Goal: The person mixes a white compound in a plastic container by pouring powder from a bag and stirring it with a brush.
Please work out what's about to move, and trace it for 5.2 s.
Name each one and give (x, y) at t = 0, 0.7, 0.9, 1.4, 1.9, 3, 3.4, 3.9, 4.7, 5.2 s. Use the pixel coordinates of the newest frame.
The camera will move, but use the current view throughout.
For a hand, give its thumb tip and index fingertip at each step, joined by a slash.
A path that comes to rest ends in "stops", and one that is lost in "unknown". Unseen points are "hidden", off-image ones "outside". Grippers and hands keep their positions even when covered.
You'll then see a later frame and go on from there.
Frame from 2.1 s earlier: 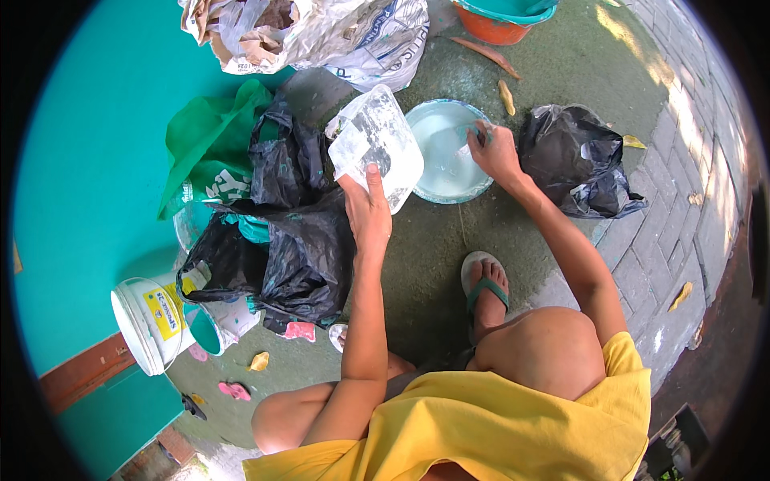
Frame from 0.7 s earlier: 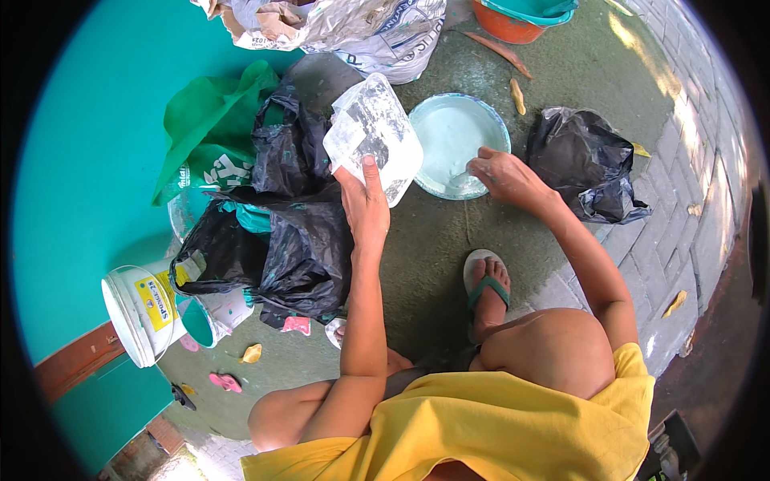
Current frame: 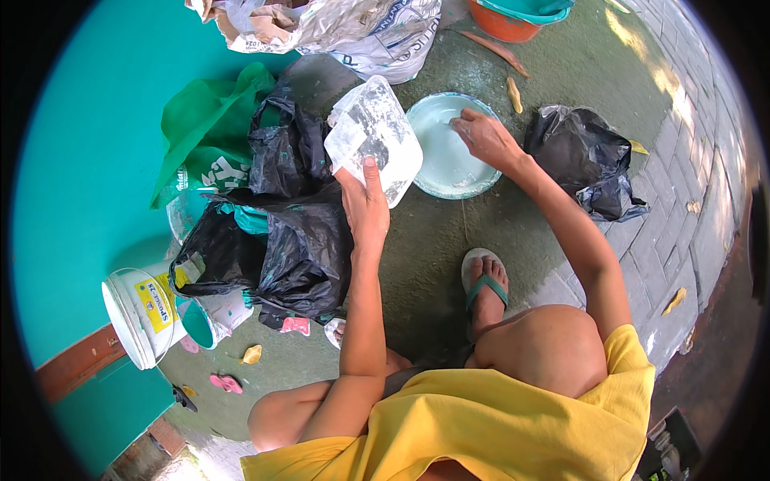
small paint-coated stirring brush: (455, 123) (461, 178) (441, 161) (475, 128) (468, 129) (477, 107) (417, 138) (465, 171) (488, 122) (452, 161)
right hand: (461, 130)/(456, 127) (473, 180)/(470, 178) (449, 164)/(449, 160) (476, 127)/(480, 127) (469, 132)/(468, 131) (474, 109)/(472, 104) (437, 138)/(428, 134) (480, 170)/(473, 168) (484, 127)/(487, 126) (462, 165)/(460, 162)

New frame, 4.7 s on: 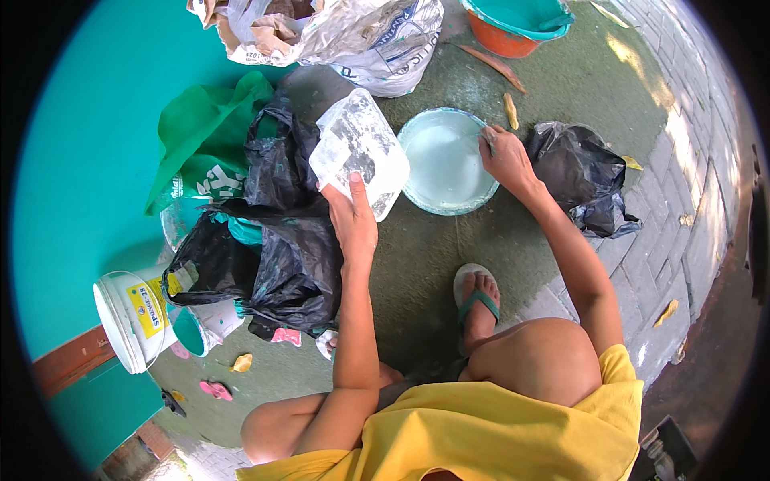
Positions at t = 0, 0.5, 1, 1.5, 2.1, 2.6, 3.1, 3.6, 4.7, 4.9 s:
small paint-coated stirring brush: (484, 138) (446, 177) (445, 146) (488, 136) (449, 174) (452, 138) (420, 159) (460, 194) (449, 156) (446, 130)
right hand: (479, 143)/(482, 142) (456, 181)/(455, 178) (444, 150)/(443, 147) (482, 140)/(481, 133) (461, 181)/(460, 178) (453, 137)/(455, 135) (441, 168)/(431, 163) (469, 193)/(465, 189) (466, 162)/(461, 159) (459, 142)/(454, 138)

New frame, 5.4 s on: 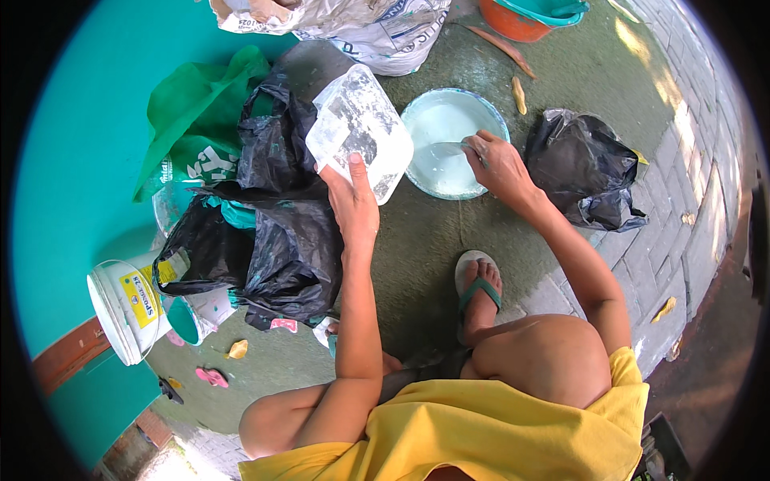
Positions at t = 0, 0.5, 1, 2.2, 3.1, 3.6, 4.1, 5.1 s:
small paint-coated stirring brush: (458, 148) (453, 191) (427, 178) (466, 187) (422, 143) (432, 183) (487, 154) (448, 138)
right hand: (469, 153)/(469, 151) (468, 204)/(463, 198) (438, 193)/(439, 190) (483, 193)/(479, 189) (431, 152)/(429, 151) (446, 194)/(447, 192) (511, 162)/(502, 157) (458, 145)/(451, 139)

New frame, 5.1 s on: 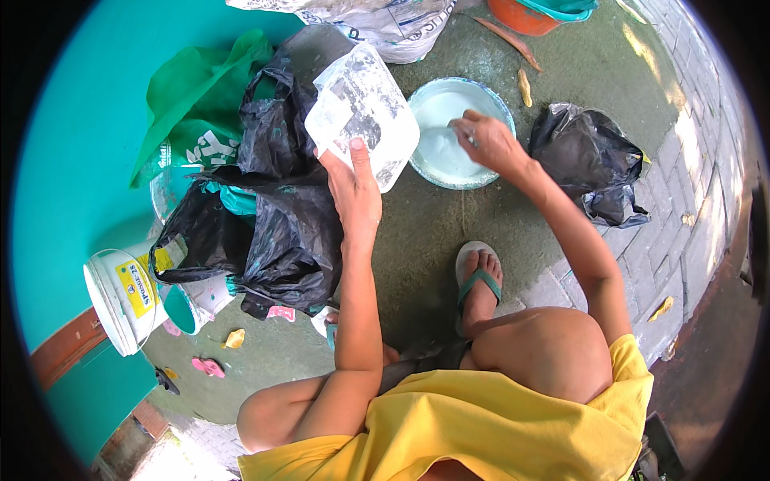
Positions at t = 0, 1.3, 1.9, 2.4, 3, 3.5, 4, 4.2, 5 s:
small paint-coated stirring brush: (451, 127) (449, 116) (478, 168) (432, 119) (470, 147) (451, 130) (441, 161) (438, 124) (456, 99)
right hand: (461, 135)/(454, 129) (464, 124)/(460, 121) (489, 170)/(484, 166) (445, 119)/(442, 117) (478, 148)/(479, 147) (468, 137)/(463, 135) (459, 162)/(456, 159) (454, 130)/(450, 128) (464, 110)/(462, 108)

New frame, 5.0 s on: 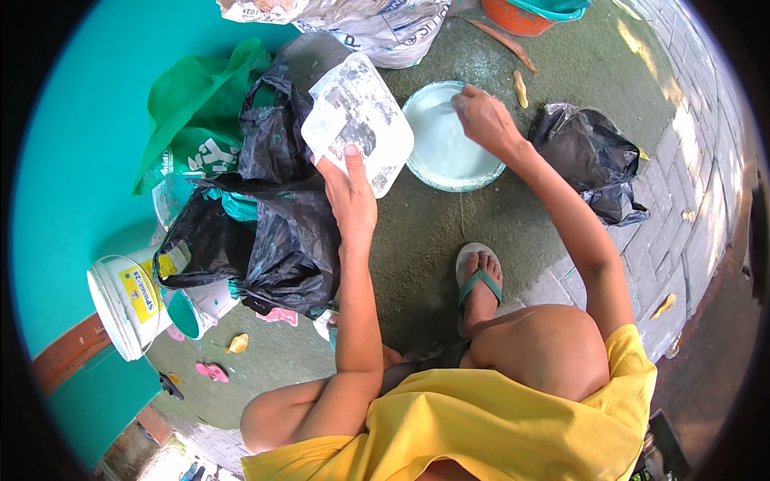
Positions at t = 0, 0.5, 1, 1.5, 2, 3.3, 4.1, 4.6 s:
translucent square plastic powder container: (357, 124) (354, 124) (351, 125) (353, 124) (347, 125) hidden (404, 106) (403, 109)
small paint-coated stirring brush: (451, 102) (459, 116) (471, 101) (466, 108) (448, 174) (430, 126) (494, 116) (493, 114)
right hand: (460, 113)/(457, 111) (474, 125)/(470, 122) (471, 109)/(471, 105) (471, 114)/(469, 109) (461, 176)/(460, 174) (434, 127)/(434, 122) (495, 120)/(496, 116) (494, 118)/(495, 114)

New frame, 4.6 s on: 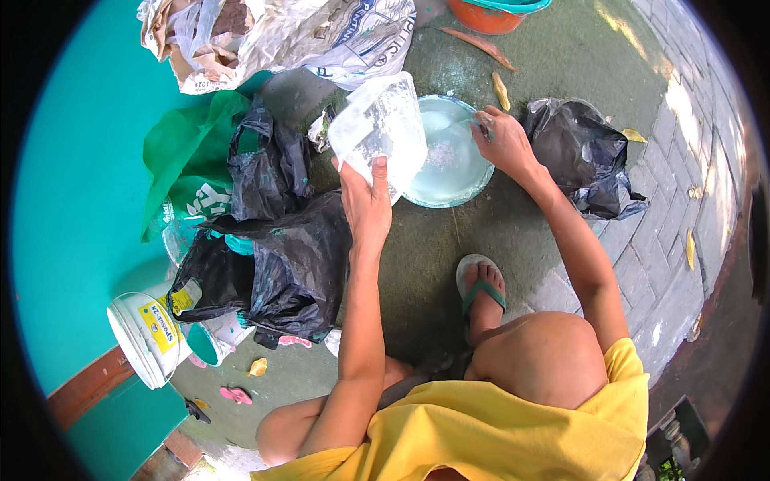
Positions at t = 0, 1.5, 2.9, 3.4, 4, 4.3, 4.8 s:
translucent square plastic powder container: (379, 132) (386, 132) (406, 106) (363, 125) (365, 134) (359, 136) (353, 139)
small paint-coated stirring brush: (475, 121) (470, 123) (475, 113) (455, 130) (481, 118) (463, 126) (457, 132)
left hand: (379, 154)/(341, 149) (389, 158)/(353, 153) (414, 138)/(367, 112) (376, 155)/(337, 143) (374, 170)/(335, 156) (368, 170)/(333, 158) (362, 172)/(327, 160)
right hand: (477, 126)/(478, 121) (472, 126)/(474, 120) (476, 116)/(477, 107) (451, 132)/(451, 125) (476, 119)/(477, 111) (456, 130)/(457, 122) (460, 136)/(458, 127)

